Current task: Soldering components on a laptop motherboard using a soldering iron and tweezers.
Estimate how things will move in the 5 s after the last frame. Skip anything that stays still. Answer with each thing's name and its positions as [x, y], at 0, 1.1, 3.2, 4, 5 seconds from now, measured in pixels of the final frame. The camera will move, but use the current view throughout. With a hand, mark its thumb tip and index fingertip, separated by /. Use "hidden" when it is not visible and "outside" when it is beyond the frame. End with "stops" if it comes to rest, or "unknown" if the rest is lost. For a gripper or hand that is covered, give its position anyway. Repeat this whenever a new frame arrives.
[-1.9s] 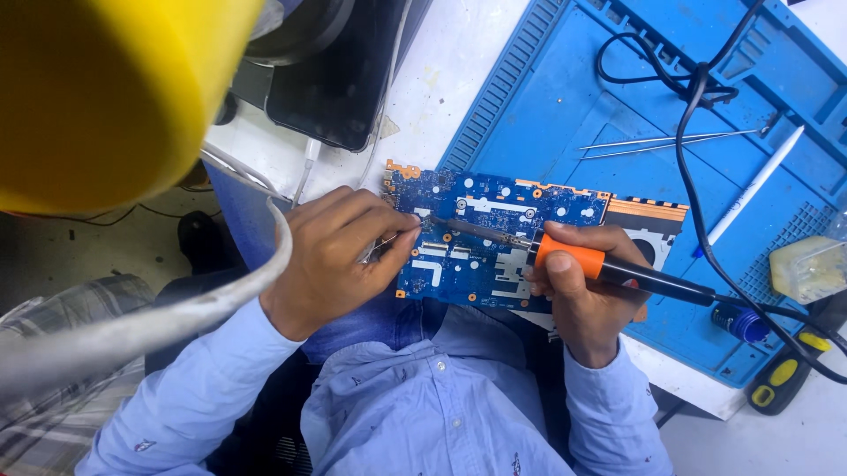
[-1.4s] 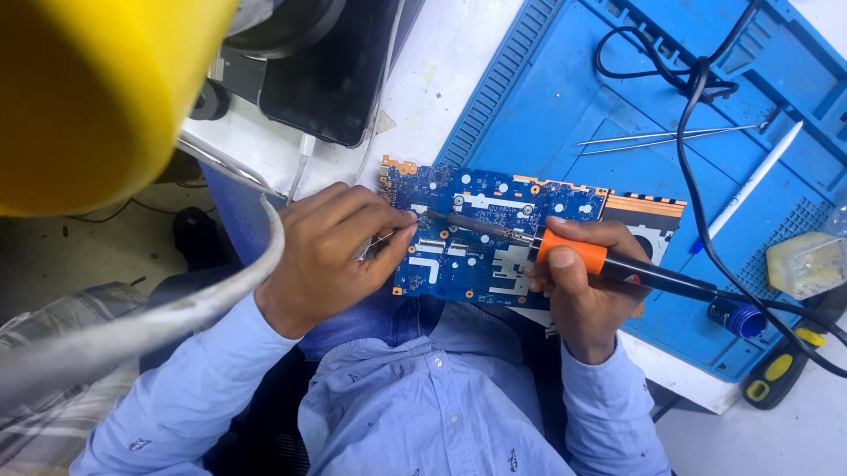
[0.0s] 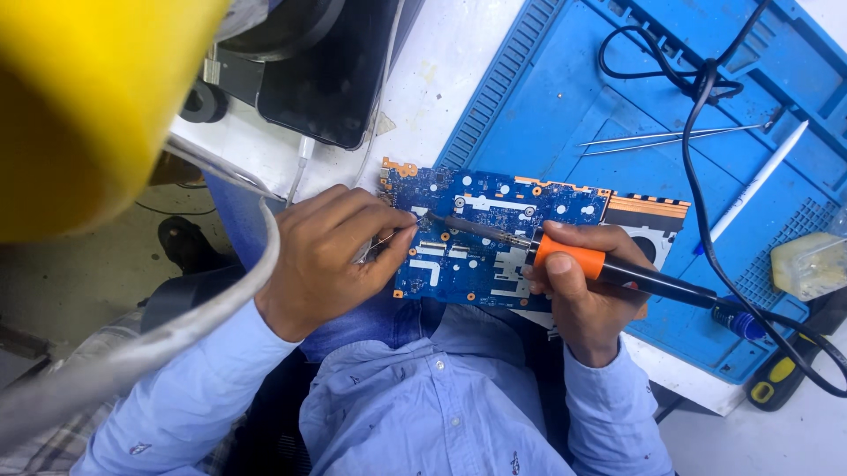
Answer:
orange and black soldering iron: [573, 257] [575, 259] [649, 328] [631, 307] [643, 310]
spool of solder wire: hidden [363, 250] [350, 228] stops
right hand: [561, 253]/[558, 232] [562, 254]/[564, 232] [675, 266]/[638, 299] [625, 275]/[589, 316] [618, 274]/[590, 316]

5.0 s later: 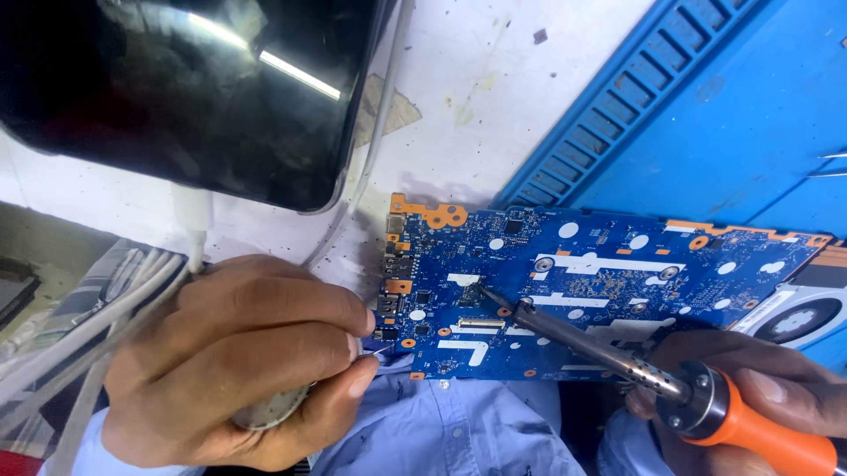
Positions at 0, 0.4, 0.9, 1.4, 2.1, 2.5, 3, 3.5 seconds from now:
orange and black soldering iron: [765, 426] [768, 426] [774, 429] [777, 434] [775, 439] [774, 439] [776, 440] [766, 439]
spool of solder wire: [273, 406] [270, 409] [270, 411] [266, 420] [271, 423] [269, 427] stops
left hand: [383, 352]/[343, 335] [383, 359]/[342, 343] [383, 360]/[344, 342] [380, 364]/[341, 350] [384, 368]/[345, 354] [384, 372]/[345, 359] [380, 370]/[341, 357] [379, 367]/[340, 354]
right hand: [739, 365]/[663, 388] [751, 363]/[664, 389] [756, 375]/[663, 398] [754, 374]/[660, 396] [764, 378]/[665, 407] [758, 382]/[661, 405] [756, 386]/[660, 409] [756, 371]/[666, 398]

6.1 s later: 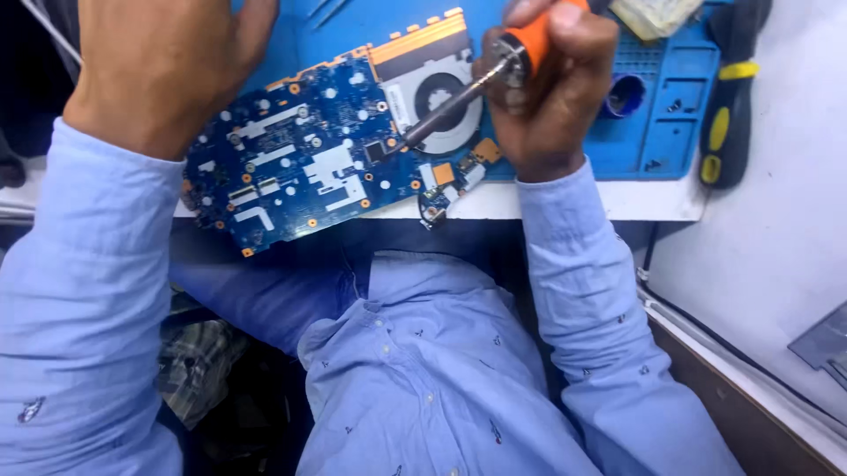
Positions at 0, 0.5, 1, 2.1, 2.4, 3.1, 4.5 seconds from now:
orange and black soldering iron: [536, 36] [525, 32] outside [521, 3] [512, 21] [519, 49] [541, 37]
metal tweezers: [328, 9] outside [730, 79] [750, 64] outside [307, 16] outside
small square tub of flux: [655, 13] [655, 13] [655, 13] [707, 69] outside [295, 2] outside
right hand: [579, 11]/[531, 34] [550, 7]/[515, 34] outside/[460, 9] outside outside [533, 39]/[502, 56] [542, 30]/[520, 42]

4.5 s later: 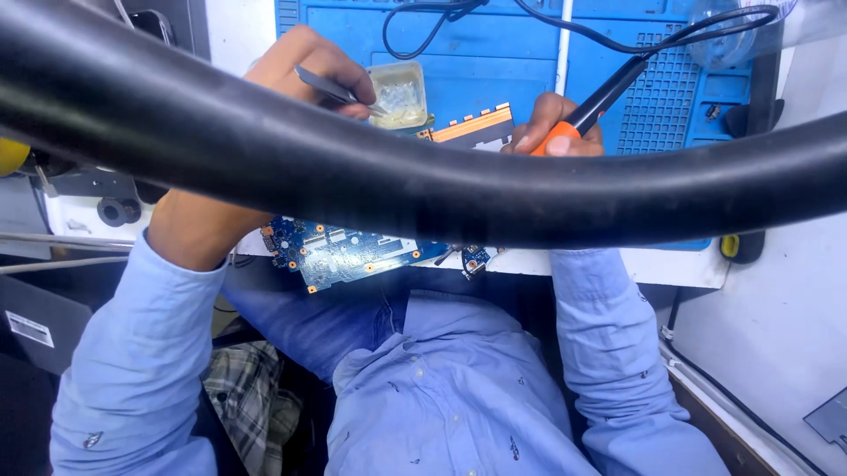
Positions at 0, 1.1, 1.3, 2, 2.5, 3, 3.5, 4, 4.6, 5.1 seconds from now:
orange and black soldering iron: [557, 139] [537, 145] [536, 147] [539, 146] [543, 150] [517, 167] [493, 183] [457, 205] [412, 201] [404, 200]
metal tweezers: [339, 91] [340, 72] [336, 72] [341, 67] [347, 71] [226, 189] [219, 290] stops
left hand: [376, 135]/[363, 111] [355, 87]/[335, 65] [362, 102]/[346, 80] [363, 93]/[350, 73] [361, 97]/[350, 82] [285, 173]/[258, 152] [246, 277]/[222, 266] [240, 277]/[217, 274] stops
right hand: [557, 135]/[539, 142] [539, 131]/[523, 146] [538, 132]/[521, 144] [540, 140]/[522, 152] [549, 137]/[530, 151] [573, 144]/[539, 150] [498, 184]/[485, 186] [454, 201]/[457, 188] [408, 203]/[413, 187] [395, 204]/[401, 186]

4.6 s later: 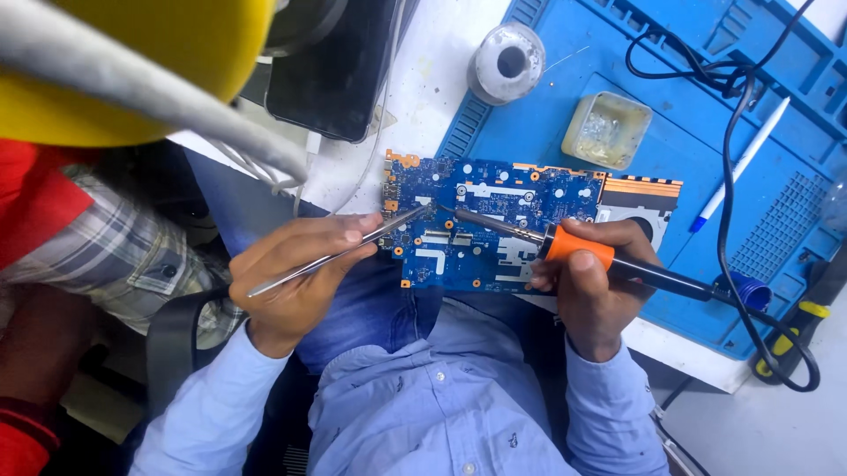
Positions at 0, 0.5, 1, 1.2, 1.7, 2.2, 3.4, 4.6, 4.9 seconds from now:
left hand: [369, 245]/[354, 228] [374, 243]/[356, 226] [371, 247]/[354, 228] [370, 247]/[353, 227] [370, 244]/[352, 225] [369, 244]/[351, 226] [368, 241]/[348, 226] [364, 239]/[342, 217] [364, 237]/[340, 218]
right hand: [588, 254]/[580, 231] [574, 248]/[568, 224] [566, 257]/[564, 227] [565, 256]/[561, 228] [566, 253]/[562, 227] [562, 257]/[559, 233] stops

